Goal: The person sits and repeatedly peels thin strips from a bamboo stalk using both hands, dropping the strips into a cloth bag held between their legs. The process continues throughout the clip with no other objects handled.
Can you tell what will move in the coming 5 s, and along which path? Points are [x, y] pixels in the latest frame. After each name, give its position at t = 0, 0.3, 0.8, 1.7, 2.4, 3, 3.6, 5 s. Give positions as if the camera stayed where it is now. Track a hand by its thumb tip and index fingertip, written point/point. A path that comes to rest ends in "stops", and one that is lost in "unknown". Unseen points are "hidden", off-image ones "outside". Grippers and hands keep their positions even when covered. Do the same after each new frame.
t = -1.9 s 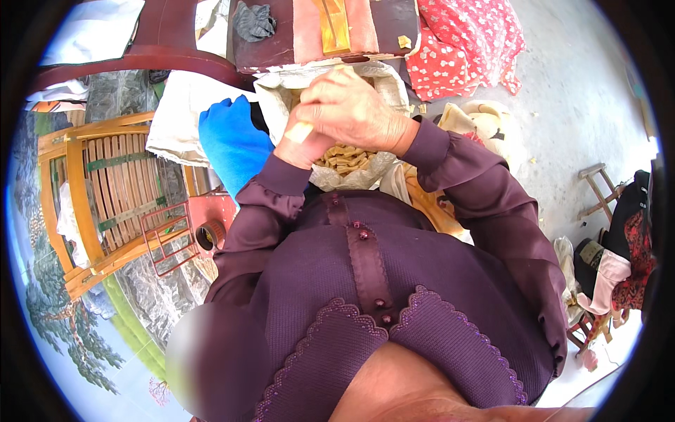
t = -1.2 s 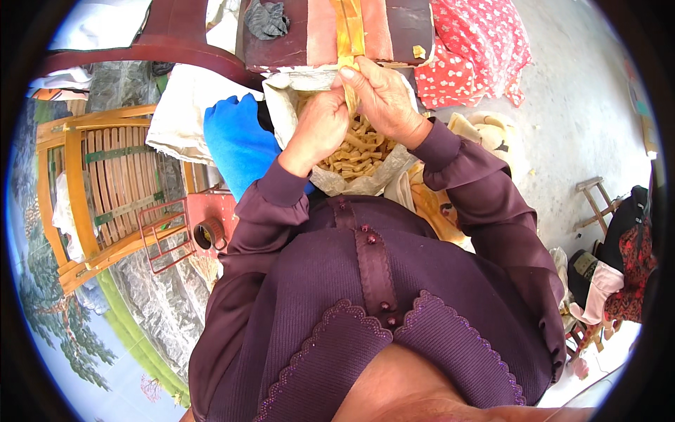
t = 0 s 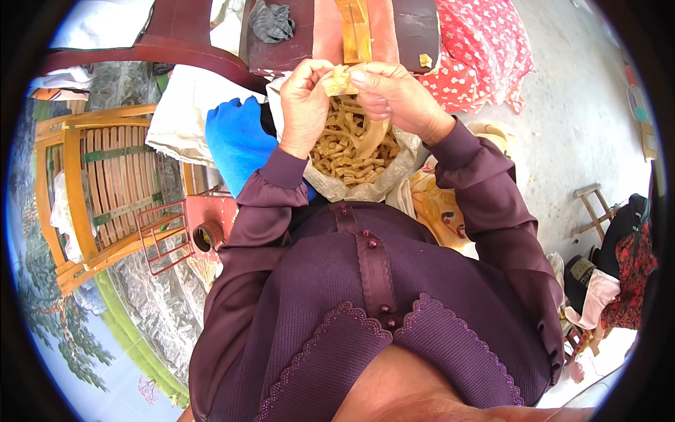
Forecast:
yellow tofu skin strip: [340, 82] [347, 65] [338, 73] [352, 33] [363, 36] [330, 88] [354, 78] [339, 77]
left hand: [333, 71]/[335, 65] [334, 67]/[340, 65] [317, 81]/[313, 53] [334, 33]/[342, 32] [335, 57]/[332, 53] [331, 84]/[341, 85] [340, 88]/[341, 77] [331, 69]/[334, 64]
right hand: [358, 74]/[345, 88] [362, 57]/[349, 64] [365, 62]/[366, 72] [366, 28]/[370, 36] [372, 36]/[376, 34] [331, 107]/[329, 110] [357, 62]/[349, 71] [354, 74]/[338, 80]

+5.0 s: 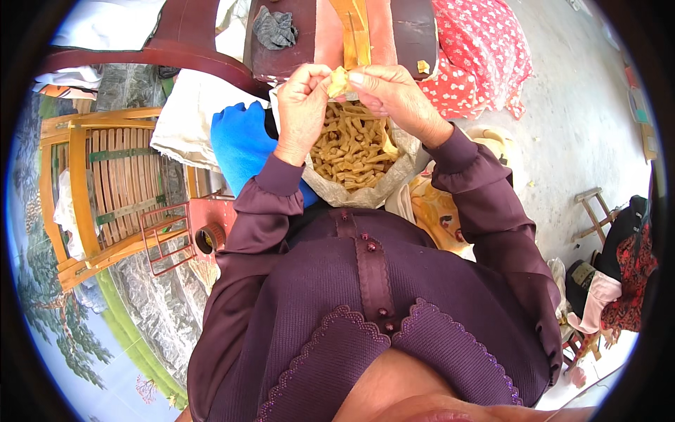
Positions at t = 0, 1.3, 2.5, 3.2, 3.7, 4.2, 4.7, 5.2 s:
yellow tofu skin strip: [339, 82] [327, 110] [355, 46] [329, 112] [349, 99] [336, 83] [339, 82] [347, 74]
left hand: [332, 75]/[335, 70] [320, 116]/[317, 109] [338, 43]/[337, 43] [335, 102]/[346, 99] [330, 95]/[340, 86] [327, 84]/[337, 80] [332, 84]/[335, 81] [325, 84]/[313, 66]
right hand: [353, 80]/[338, 85] [328, 121]/[336, 123] [365, 39]/[376, 45] [333, 112]/[333, 112] [349, 76]/[341, 90] [344, 89]/[348, 86] [348, 78]/[336, 85] [372, 56]/[367, 68]

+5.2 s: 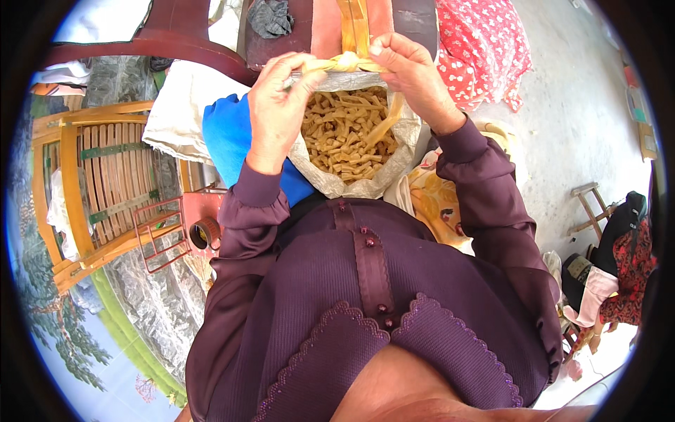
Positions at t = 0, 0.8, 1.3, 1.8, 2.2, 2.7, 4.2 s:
yellow tofu skin strip: [347, 63] [328, 78] [352, 32] [353, 21] [361, 31] [317, 104] [331, 76]
left hand: [324, 73]/[311, 54] [320, 80]/[313, 80] [341, 39]/[340, 38] [335, 19]/[339, 21] [334, 62]/[334, 58] [328, 87]/[341, 85] [323, 65]/[331, 60]
right hand: [373, 45]/[367, 58] [339, 77]/[342, 72] [363, 28]/[369, 32] [363, 15]/[368, 21] [367, 37]/[365, 39] [326, 111]/[322, 107] [345, 75]/[334, 81]

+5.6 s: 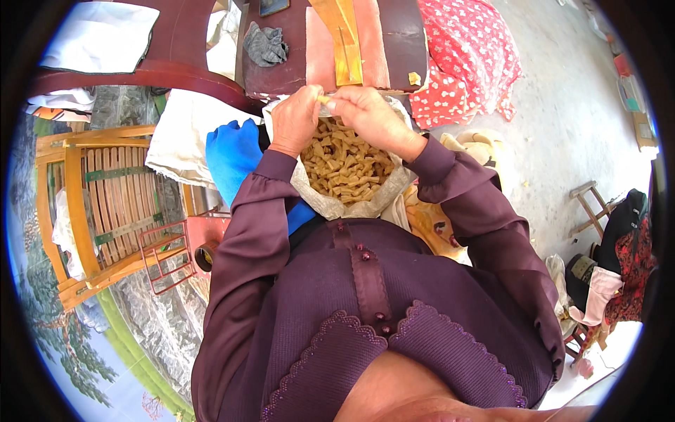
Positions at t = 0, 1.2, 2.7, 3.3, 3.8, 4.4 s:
yellow tofu skin strip: [324, 101] [349, 145] hidden hidden hidden hidden
long yellow tofu skin strip: hidden hidden [355, 105] [239, 106] [292, 155] [371, 123]
left hand: [321, 99]/[321, 92] [342, 145]/[345, 141] [310, 93]/[324, 110] [80, 122]/[122, 141] [117, 177]/[139, 170] [319, 120]/[333, 124]
right hand: [330, 103]/[334, 112] [421, 34]/[422, 38] [414, 56]/[401, 61] [336, 135]/[335, 125] [363, 72]/[354, 75] [345, 113]/[330, 115]

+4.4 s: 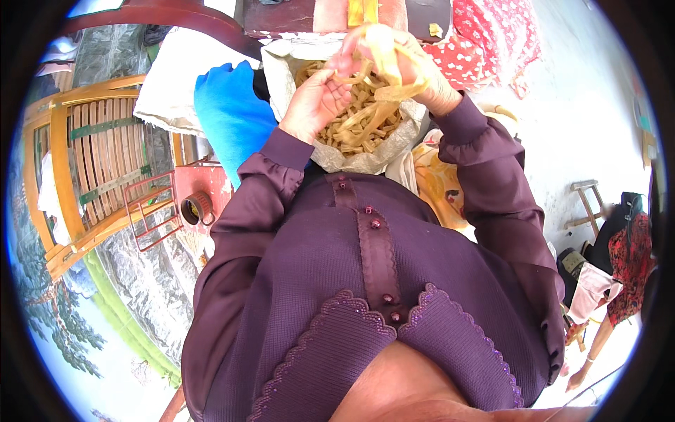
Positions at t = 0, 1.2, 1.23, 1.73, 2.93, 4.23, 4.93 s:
long yellow tofu skin strip: [386, 69] [337, 71] [336, 63] [357, 51] [347, 34] [350, 59] outside
left hand: [326, 63]/[340, 68] [334, 51]/[353, 52] [334, 53]/[351, 53] [340, 64]/[350, 57] [344, 32]/[349, 25] [337, 49]/[342, 35] outside
right hand: [362, 48]/[344, 50] [333, 74]/[332, 70] [335, 70]/[333, 70] [364, 33]/[358, 40] [362, 29]/[357, 34] [352, 43]/[354, 54] outside/[374, 2]

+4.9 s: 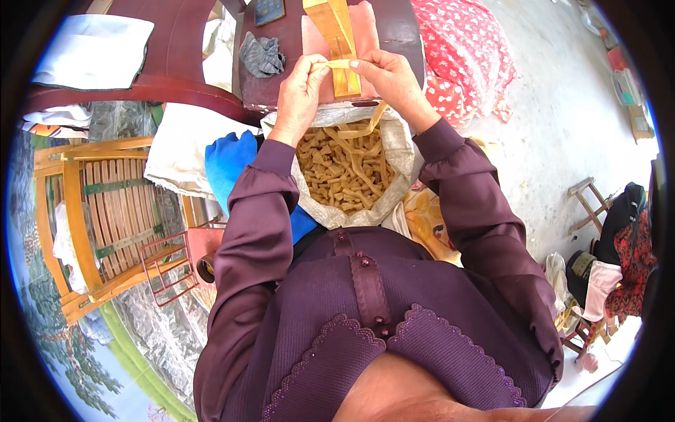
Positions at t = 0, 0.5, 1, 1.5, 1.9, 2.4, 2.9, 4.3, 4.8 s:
long yellow tofu skin strip: [341, 64] [356, 68] [324, 115] [341, 118] [327, 120] [330, 114] [345, 97] [340, 60] [360, 63]
left hand: [326, 68]/[326, 64] [324, 77]/[319, 78] [319, 114]/[341, 117] [329, 130]/[340, 128] [325, 113]/[326, 109] [320, 108]/[321, 96] [318, 99]/[322, 99] [323, 62]/[329, 62] [317, 74]/[319, 79]
right hand: [351, 64]/[353, 70] [359, 64]/[368, 65] [332, 124]/[329, 120] [342, 102]/[339, 111] [336, 119]/[331, 125] [343, 110]/[333, 124] [377, 60]/[363, 82] [353, 56]/[360, 60] [358, 60]/[370, 64]

